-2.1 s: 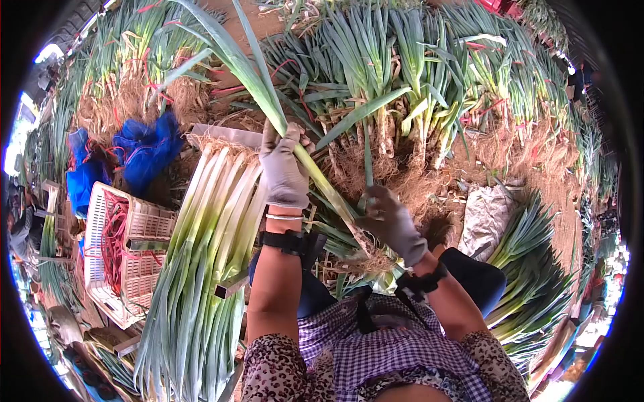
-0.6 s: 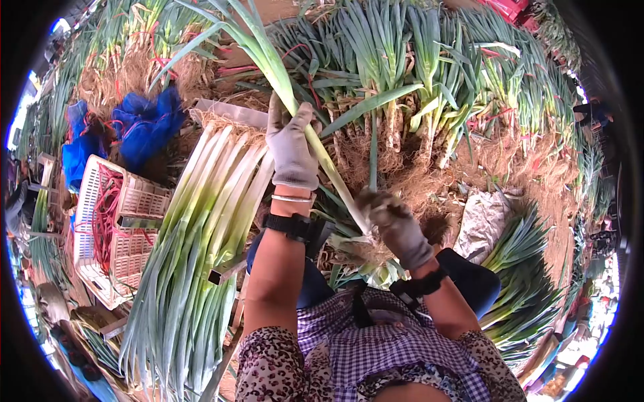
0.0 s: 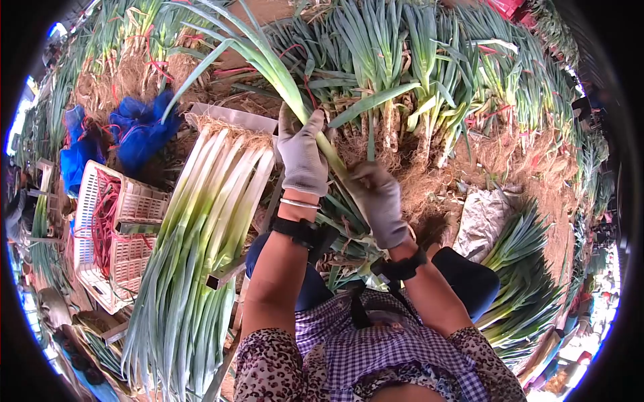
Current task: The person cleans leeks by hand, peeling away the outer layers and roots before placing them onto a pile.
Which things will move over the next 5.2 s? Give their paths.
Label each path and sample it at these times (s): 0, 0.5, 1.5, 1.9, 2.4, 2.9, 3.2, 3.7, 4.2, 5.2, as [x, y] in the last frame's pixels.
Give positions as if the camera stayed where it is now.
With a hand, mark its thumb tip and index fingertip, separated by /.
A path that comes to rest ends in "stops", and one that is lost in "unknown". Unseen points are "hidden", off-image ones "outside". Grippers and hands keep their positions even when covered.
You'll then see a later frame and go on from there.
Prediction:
leek with slender white stalk: [300, 111] [311, 96] [332, 135] [322, 111] [303, 108] [317, 113] [352, 125] [334, 131] [276, 112] [314, 127]
leek with long pale green stalk: [383, 92] [383, 92] [383, 92] [383, 92] [387, 92] [402, 100] [430, 140] [370, 155] [312, 144] [339, 142]
left hand: [318, 112]/[301, 102] [332, 120]/[325, 108] [346, 142]/[341, 140] [349, 128]/[344, 121] [345, 121]/[337, 116] [353, 126]/[345, 126] [380, 133]/[377, 135] [370, 147]/[361, 138] [312, 126]/[305, 116] [346, 139]/[341, 127]
right hand: [346, 181]/[354, 174] [365, 229]/[366, 222] [389, 257]/[383, 245] [489, 262]/[474, 256] [382, 146]/[392, 139] [404, 173]/[397, 172] [439, 266]/[442, 258] [390, 231]/[391, 206] [370, 242]/[378, 223] [362, 192]/[374, 188]

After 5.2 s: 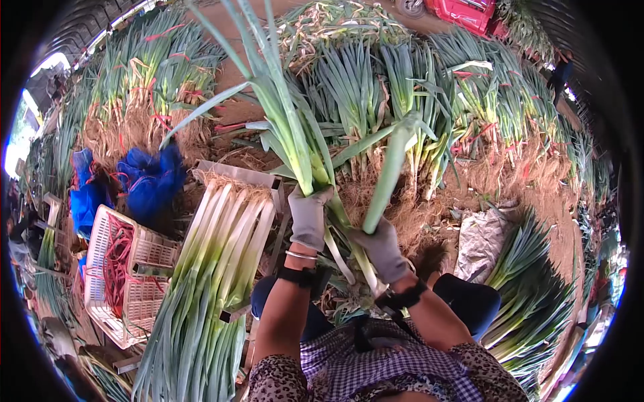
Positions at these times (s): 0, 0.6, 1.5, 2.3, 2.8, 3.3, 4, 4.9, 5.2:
leek with slender white stalk: [304, 181] [305, 187] [288, 179] [280, 180] [291, 179] [337, 186] [327, 176] [325, 176] [323, 180]
leek with long pale green stalk: [327, 191] [341, 185] [319, 205] [322, 196] [339, 197] [372, 214] [370, 216] [351, 209] [347, 209]
left hand: [331, 189]/[326, 179] [338, 187]/[331, 177] [312, 182]/[304, 173] [309, 187]/[307, 178] [324, 184]/[313, 175] [355, 194]/[355, 198] [349, 178]/[348, 184] [347, 178]/[345, 181] [345, 180]/[343, 187]
right hand: [348, 232]/[358, 227] [345, 219]/[351, 198] [395, 278]/[401, 272] [411, 237]/[398, 237] [371, 284]/[375, 271] [379, 255]/[370, 240] [416, 294]/[416, 286] [448, 331]/[439, 318] [411, 251]/[423, 227]

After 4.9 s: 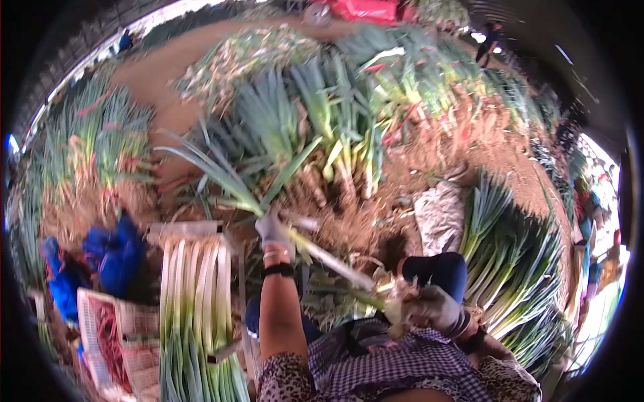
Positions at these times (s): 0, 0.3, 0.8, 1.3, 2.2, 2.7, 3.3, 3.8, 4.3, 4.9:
leek with slender white stalk: [258, 209] [256, 213] [261, 211] [267, 221] [296, 224] [243, 205] [423, 212] [443, 213] [401, 192] [414, 206]
leek with long pale green stalk: [287, 231] [282, 232] [280, 233] [291, 243] [312, 230] [251, 217] [432, 225] [481, 237] [478, 243] [455, 237]
left hand: [278, 204]/[276, 208] [275, 207]/[275, 214] [273, 206]/[276, 211] [283, 217]/[286, 217] [320, 227]/[317, 214] [236, 196]/[245, 191] [407, 204]/[412, 199] [432, 235]/[426, 227] [405, 201]/[399, 203] [419, 205]/[407, 196]
right hand: [410, 312]/[398, 303] [349, 252]/[354, 226] [365, 277]/[359, 276] [328, 249]/[323, 232] [294, 166]/[298, 155] [459, 194]/[453, 194] [481, 214]/[452, 185] [500, 197]/[473, 191] [503, 190]/[468, 173] [476, 182]/[445, 171]

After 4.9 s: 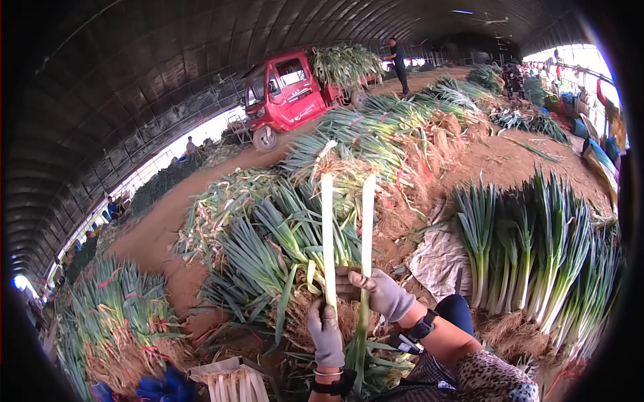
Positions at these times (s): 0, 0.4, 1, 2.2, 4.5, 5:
leek with slender white stalk: [331, 307] [341, 309] [348, 321] hidden hidden hidden
left hand: [331, 306]/[327, 301] [339, 315]/[337, 310] [369, 348]/[334, 328] unknown
right hand: [354, 272]/[337, 273] [340, 291]/[327, 290] [344, 302]/[336, 296] [373, 362]/[378, 360] [368, 381]/[370, 379] [361, 399]/[360, 395]

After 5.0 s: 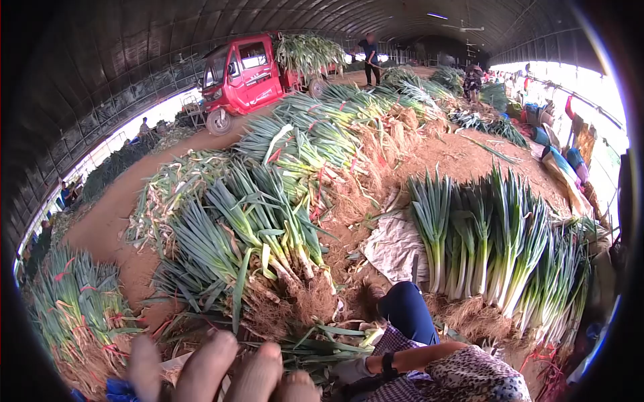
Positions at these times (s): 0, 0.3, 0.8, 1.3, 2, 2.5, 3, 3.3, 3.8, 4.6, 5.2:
thick leek with bushy roots: hidden hidden hidden [218, 265] [214, 271] [181, 270] [183, 310] [185, 329] [192, 342] [203, 343] [199, 343]
left hand: [298, 398]/[288, 378] outside/[270, 401] outside [226, 375]/[222, 365] [222, 328]/[221, 318] [260, 330]/[261, 328] [221, 321]/[230, 314] [218, 326]/[222, 323] [201, 336]/[199, 332] [216, 327]/[209, 322] [238, 320]/[242, 321]
right hand: [334, 386]/[332, 382] [337, 385]/[336, 382] [340, 387]/[338, 383] [319, 357]/[320, 355] [275, 304]/[277, 293] [280, 314]/[271, 305] [327, 322]/[319, 330] [293, 353]/[285, 339] [278, 336]/[274, 331] [255, 348]/[259, 343] [262, 346]/[265, 349]

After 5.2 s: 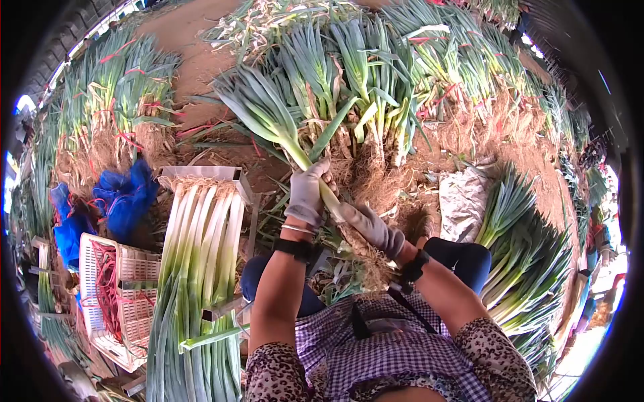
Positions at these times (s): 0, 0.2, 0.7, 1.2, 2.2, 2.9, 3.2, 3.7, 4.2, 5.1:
thick leek with bushy roots: [304, 164] [315, 166] [470, 113] [309, 131] [462, 137] [325, 141] [435, 113] [492, 121] [506, 121] [496, 140]
left hand: [324, 159]/[326, 163] [325, 166]/[328, 170] [329, 173]/[324, 177] [286, 158]/[286, 162] [317, 160]/[310, 158] [311, 145]/[306, 150] [315, 151]/[310, 153] [328, 160]/[323, 161] [334, 170]/[326, 167] [335, 167]/[325, 163]
right hand: [346, 211]/[333, 214] [379, 224]/[357, 228] [370, 259]/[369, 243] [427, 255]/[421, 250] [354, 228]/[354, 214] [407, 218]/[415, 203] [402, 229]/[406, 223] [384, 241]/[377, 215] [377, 248]/[368, 236] [347, 251]/[340, 243]

